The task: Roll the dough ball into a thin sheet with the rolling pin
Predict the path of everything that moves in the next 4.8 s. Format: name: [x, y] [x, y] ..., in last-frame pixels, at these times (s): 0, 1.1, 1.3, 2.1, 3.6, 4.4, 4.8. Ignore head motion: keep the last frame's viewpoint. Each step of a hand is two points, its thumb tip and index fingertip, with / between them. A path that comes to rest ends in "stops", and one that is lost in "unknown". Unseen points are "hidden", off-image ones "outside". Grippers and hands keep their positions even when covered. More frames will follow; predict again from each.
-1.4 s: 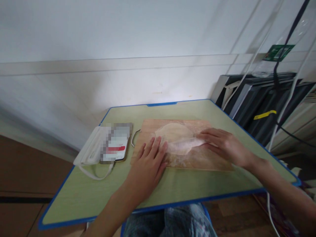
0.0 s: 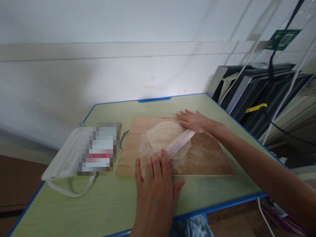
wooden rolling pin: [178, 144] [184, 156] [180, 149] [179, 148] [177, 146] [178, 146] [184, 158]
left hand: [178, 173]/[163, 150] [184, 189]/[171, 164] [179, 176]/[164, 153] [176, 173]/[162, 152] [174, 167]/[163, 144] [175, 167]/[163, 145] [206, 200]/[180, 164]
right hand: [178, 122]/[174, 115] [194, 129]/[186, 120] [184, 124]/[179, 118] [182, 124]/[177, 117] [175, 124]/[171, 115] [174, 125]/[171, 114] [192, 138]/[185, 125]

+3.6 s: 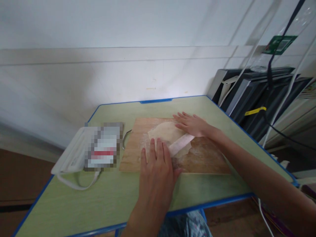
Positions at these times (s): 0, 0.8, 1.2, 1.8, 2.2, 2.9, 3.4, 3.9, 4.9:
wooden rolling pin: [178, 145] [178, 145] [184, 157] [184, 160] [176, 144] [181, 158] [185, 162] [188, 134] [201, 124]
left hand: [174, 165]/[164, 142] [175, 165]/[164, 144] [204, 197]/[180, 162] [205, 204]/[180, 168] [173, 159]/[161, 139] [195, 199]/[176, 163] [167, 172]/[174, 163] [160, 119]/[159, 127] [172, 116]/[171, 113]
right hand: [175, 125]/[172, 116] [174, 125]/[172, 115] [191, 138]/[185, 126] [195, 140]/[187, 127] [174, 125]/[173, 114] [203, 155]/[197, 138] [205, 160]/[201, 151] [211, 147]/[211, 144] [221, 143]/[221, 140]

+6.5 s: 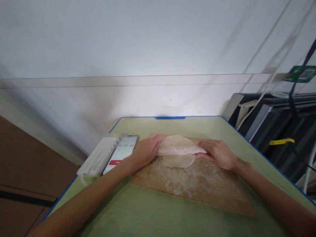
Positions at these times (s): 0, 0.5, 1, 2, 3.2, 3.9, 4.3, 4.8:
wooden rolling pin: [179, 151] [177, 151] [179, 153] [179, 149] [178, 154] [178, 160] [180, 159] [179, 155]
left hand: [159, 141]/[161, 145] [157, 140]/[160, 142] [162, 147]/[160, 153] [164, 138]/[160, 144] [166, 148]/[167, 142] [165, 154]/[165, 145] [167, 154]/[165, 144] [169, 148]/[164, 136]
right hand: [195, 154]/[198, 152] [196, 144]/[195, 151] [198, 150]/[197, 153] [194, 145]/[197, 150] [193, 159]/[188, 142] [196, 166]/[190, 146] [197, 164]/[190, 148] [191, 157]/[190, 142]

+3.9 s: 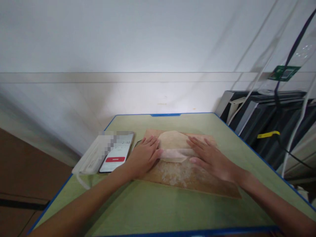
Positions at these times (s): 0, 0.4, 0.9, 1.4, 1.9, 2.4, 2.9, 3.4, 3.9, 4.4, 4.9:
wooden rolling pin: [174, 154] [175, 154] [175, 150] [175, 151] [175, 154] [176, 155] [175, 155] [177, 162] [175, 157] [176, 163] [175, 160]
left hand: [162, 149]/[161, 141] [163, 149]/[161, 140] [165, 143]/[160, 132] [165, 141]/[163, 136] [166, 146]/[163, 136] [167, 153]/[165, 139] [167, 153]/[165, 141] [169, 160]/[168, 141] [167, 156]/[166, 140] [168, 163]/[168, 143] [169, 158]/[167, 141]
right hand: [191, 159]/[185, 141] [192, 157]/[185, 143] [187, 151]/[185, 137] [187, 151]/[185, 138] [189, 158]/[184, 142] [187, 161]/[184, 145] [186, 161]/[185, 146] [187, 168]/[185, 148] [187, 165]/[186, 148] [187, 169]/[185, 150] [187, 164]/[184, 146]

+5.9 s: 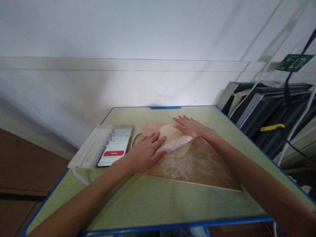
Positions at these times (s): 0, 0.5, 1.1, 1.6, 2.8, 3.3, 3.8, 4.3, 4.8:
wooden rolling pin: [176, 144] [177, 152] [177, 147] [174, 143] [175, 143] [174, 143] [174, 143] [173, 144] [180, 175]
left hand: [167, 150]/[166, 138] [174, 165]/[173, 143] [167, 143]/[166, 133] [157, 127]/[158, 127] [155, 130]/[156, 131] [155, 131]/[152, 139] [160, 143]/[154, 145] [161, 150]/[154, 149] [166, 123]/[166, 128]
right hand: [173, 125]/[172, 118] [187, 140]/[181, 131] [191, 135]/[183, 126] [194, 129]/[187, 123] [193, 132]/[186, 127] [192, 132]/[195, 139] [192, 136]/[196, 144] [187, 146]/[194, 145] [192, 142]/[196, 144]

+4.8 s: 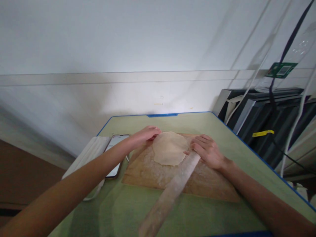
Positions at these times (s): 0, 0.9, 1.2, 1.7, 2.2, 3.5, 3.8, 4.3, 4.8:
wooden rolling pin: [175, 186] [185, 188] [197, 190] [187, 187] [167, 146] [170, 144] [170, 142] [169, 144] [171, 153]
flat round dough sheet: [171, 147] [169, 145] [179, 141] [172, 154] stops
left hand: [162, 131]/[162, 136] [174, 126]/[171, 126] [178, 133]/[174, 131] [164, 149]/[162, 150] unknown
right hand: [186, 150]/[191, 153] [187, 152]/[194, 155] [191, 152]/[198, 155] [193, 145]/[199, 148] [185, 148]/[191, 146] [183, 135]/[179, 138] [183, 132]/[181, 138] [184, 136]/[179, 133] [186, 153]/[184, 142]

